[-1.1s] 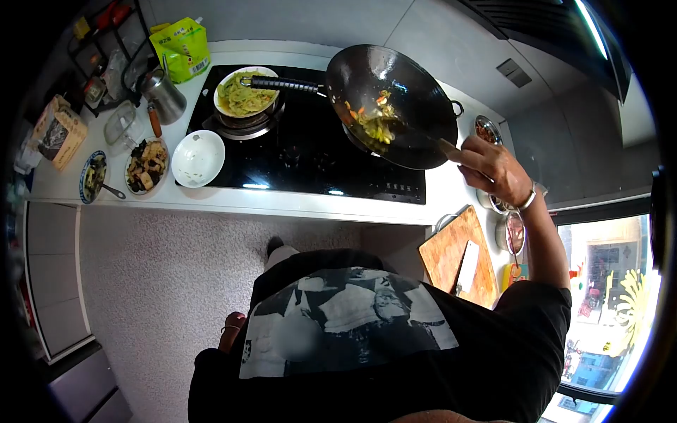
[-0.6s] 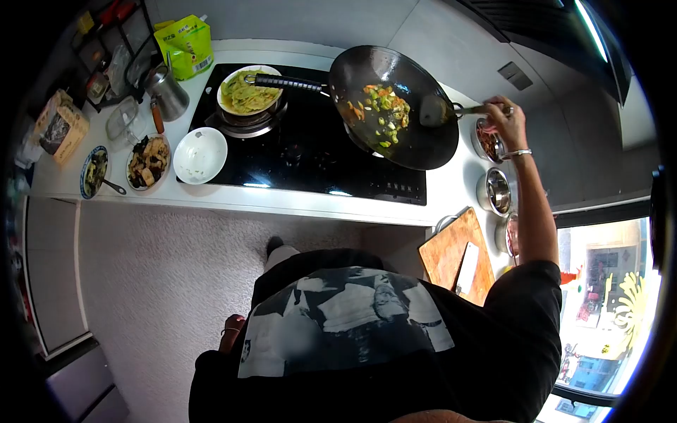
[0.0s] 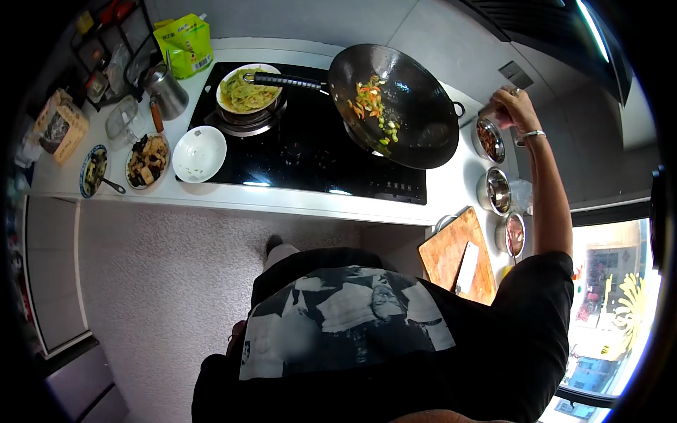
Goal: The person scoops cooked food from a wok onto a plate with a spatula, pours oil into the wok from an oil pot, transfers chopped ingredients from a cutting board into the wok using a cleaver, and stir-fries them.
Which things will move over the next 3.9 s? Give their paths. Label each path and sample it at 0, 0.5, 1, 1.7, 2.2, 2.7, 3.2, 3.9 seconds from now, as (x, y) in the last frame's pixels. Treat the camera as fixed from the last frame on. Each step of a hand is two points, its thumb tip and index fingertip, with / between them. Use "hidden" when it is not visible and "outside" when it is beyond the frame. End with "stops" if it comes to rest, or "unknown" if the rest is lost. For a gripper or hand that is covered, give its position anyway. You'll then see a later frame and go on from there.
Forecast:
metal spatula with wooden handle: (465, 123) (445, 116) (430, 91) (422, 73) (453, 128) (456, 120) (413, 88) (403, 121)
left hand: (245, 321)/(244, 325) (245, 319)/(243, 323) (242, 314)/(241, 318) (242, 313)/(242, 316) (242, 313)/(242, 316) (243, 313)/(243, 316) (244, 310)/(243, 312) (235, 302)/(232, 303)
right hand: (493, 91)/(489, 98) (488, 97)/(476, 105) (473, 88)/(464, 94) (459, 63)/(453, 70) (485, 93)/(484, 107) (485, 101)/(482, 108) (432, 110)/(424, 98) (425, 163)/(415, 150)

